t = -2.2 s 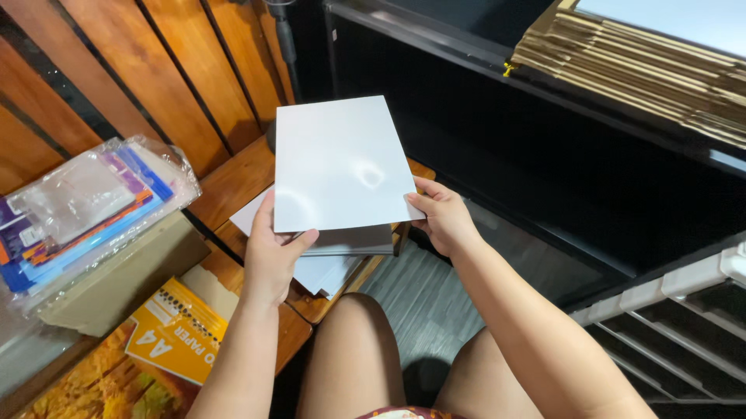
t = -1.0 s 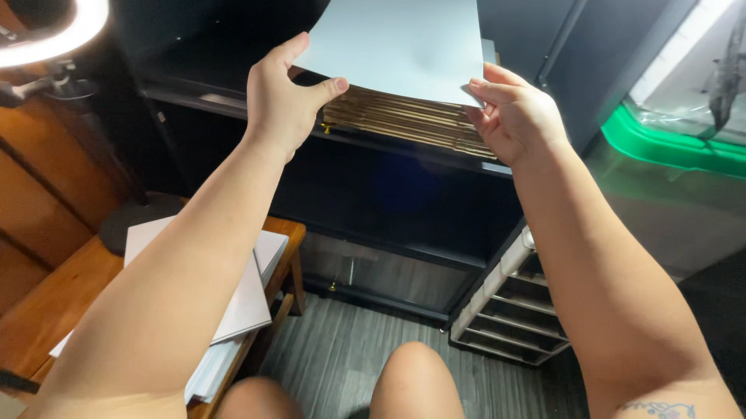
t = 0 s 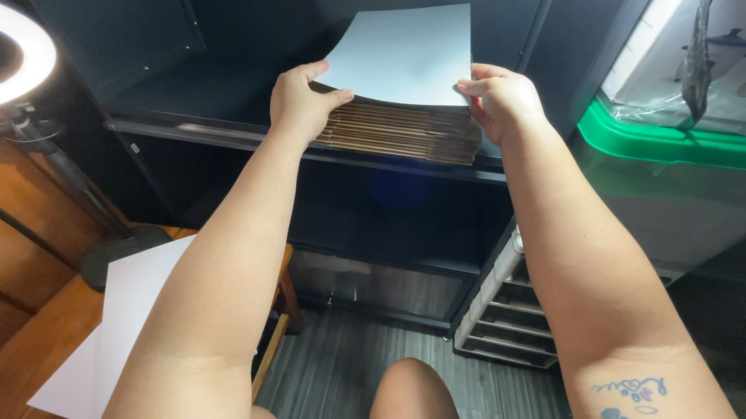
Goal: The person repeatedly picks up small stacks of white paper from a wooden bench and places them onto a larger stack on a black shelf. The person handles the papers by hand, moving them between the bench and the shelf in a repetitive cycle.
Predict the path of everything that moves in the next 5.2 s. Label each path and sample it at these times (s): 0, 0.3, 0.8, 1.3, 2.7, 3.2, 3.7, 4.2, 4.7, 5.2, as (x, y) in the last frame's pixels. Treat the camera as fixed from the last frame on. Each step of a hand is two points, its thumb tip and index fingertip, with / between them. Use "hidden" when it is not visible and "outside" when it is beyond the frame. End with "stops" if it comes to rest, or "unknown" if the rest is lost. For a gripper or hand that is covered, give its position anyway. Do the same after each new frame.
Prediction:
white glossy paper sheets: (403, 55) (402, 61) (405, 62) (405, 67) (380, 104) stops
left hand: (352, 94)/(326, 64) (352, 99)/(326, 72) (353, 98)/(325, 76) (355, 100)/(322, 82) (175, 366)/(150, 352) (147, 401)/(94, 396) (149, 405)/(82, 407) (143, 406)/(84, 402) stops
right hand: (458, 87)/(469, 69) (457, 88)/(466, 73) (458, 89)/(469, 74) (456, 91)/(468, 80) (287, 278)/(282, 258) (218, 359)/(225, 323) (217, 378)/(218, 324) (212, 370)/(218, 324) (213, 368)/(227, 318) (226, 366)/(248, 330)

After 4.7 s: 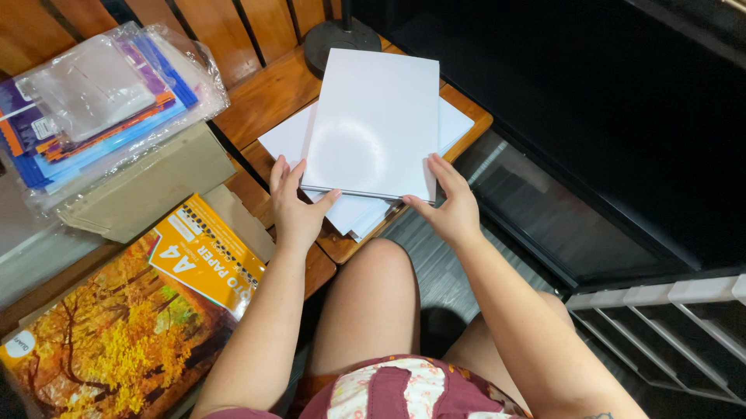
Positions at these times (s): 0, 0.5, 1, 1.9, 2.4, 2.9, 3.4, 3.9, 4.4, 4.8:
left hand: (339, 192)/(303, 163) (339, 193)/(303, 165) (339, 194)/(303, 167) (351, 196)/(303, 162) (324, 185)/(302, 162) stops
right hand: (404, 196)/(431, 158) (412, 201)/(439, 180) (419, 197)/(443, 174) (424, 176)/(439, 158) (418, 182)/(436, 162) stops

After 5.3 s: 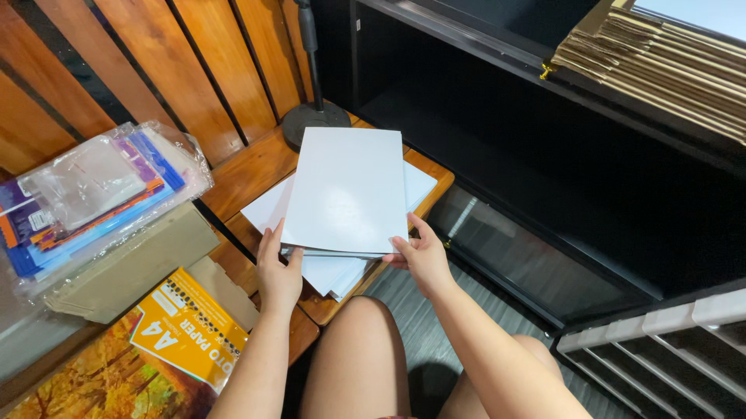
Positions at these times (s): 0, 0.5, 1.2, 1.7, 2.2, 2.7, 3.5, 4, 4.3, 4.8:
left hand: (297, 246)/(281, 218) (294, 246)/(281, 219) (294, 247)/(292, 229) (293, 248)/(296, 226) (314, 239)/(293, 221) (315, 238)/(292, 221) (317, 237)/(294, 222) (316, 237)/(294, 223) (324, 242)/(296, 220) (329, 241)/(303, 217)
right hand: (396, 238)/(411, 217) (396, 238)/(408, 217) (406, 237)/(416, 214) (406, 233)/(417, 213) (406, 229)/(415, 216) (407, 230)/(415, 218) (408, 231)/(415, 219) (407, 232)/(415, 220) (409, 221)/(414, 219) (408, 217)/(410, 201)

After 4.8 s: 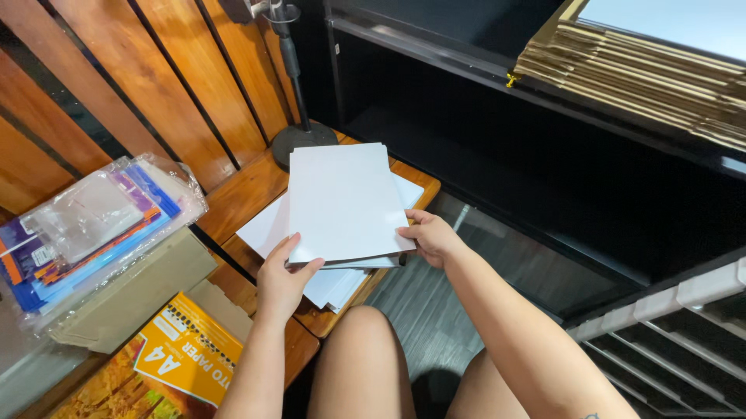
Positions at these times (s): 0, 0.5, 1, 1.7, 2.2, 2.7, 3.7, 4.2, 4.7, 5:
white glossy paper sheets: (346, 201) (351, 170) (426, 68) outside outside outside (697, 5) (693, 8) (700, 8) (689, 24)
left hand: (320, 258)/(295, 237) (316, 239)/(284, 207) (371, 157)/(338, 114) (602, 21)/outside (631, 14)/outside (618, 25)/outside (616, 26)/outside (619, 27)/(598, 4) (602, 27)/(602, 17) (564, 94)/(562, 88)
right hand: (396, 229)/(397, 214) (413, 198)/(413, 178) (533, 111)/(534, 75) outside outside outside outside outside outside outside

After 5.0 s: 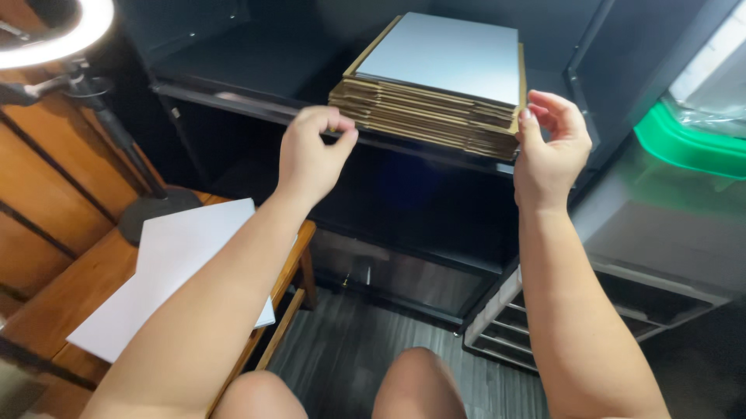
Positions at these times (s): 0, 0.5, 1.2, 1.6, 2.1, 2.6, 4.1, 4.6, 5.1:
left hand: (353, 134)/(350, 129) (180, 302)/(175, 296) (178, 354)/(115, 339) (172, 353)/(115, 345) (167, 355)/(117, 345) (161, 357)/(120, 345) stops
right hand: (524, 108)/(536, 91) (360, 210)/(356, 198) (235, 339)/(237, 297) (234, 337)/(238, 297) (236, 336)/(238, 298) (254, 320)/(263, 285) (276, 308)/(278, 284) (272, 311)/(273, 295) (272, 310)/(275, 298)

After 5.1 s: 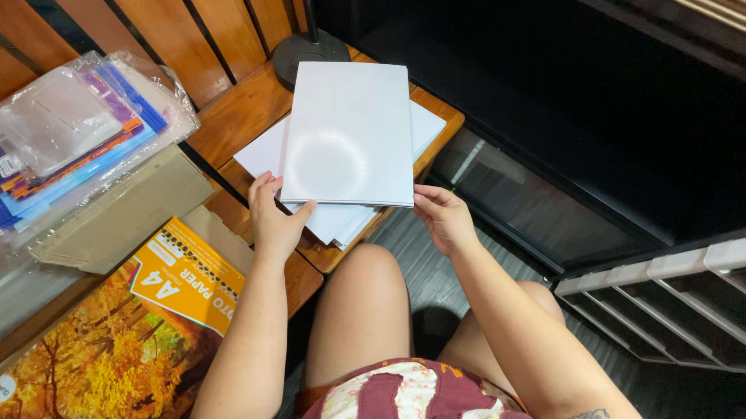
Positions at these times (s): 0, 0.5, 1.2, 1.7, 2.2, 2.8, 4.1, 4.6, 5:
left hand: (311, 203)/(280, 180) (312, 203)/(280, 181) (312, 204)/(279, 180) (312, 204)/(278, 177) (309, 204)/(279, 181) (304, 190)/(288, 175) (311, 187)/(289, 171) (312, 188)/(290, 172) (327, 206)/(293, 170)
right hand: (412, 196)/(416, 185) (412, 206)/(415, 188) (405, 192)/(409, 181) (401, 179)/(410, 152) (403, 177)/(409, 151) (410, 174)/(416, 143) (410, 177)/(422, 161) (410, 178)/(420, 163) (415, 167)/(416, 165)

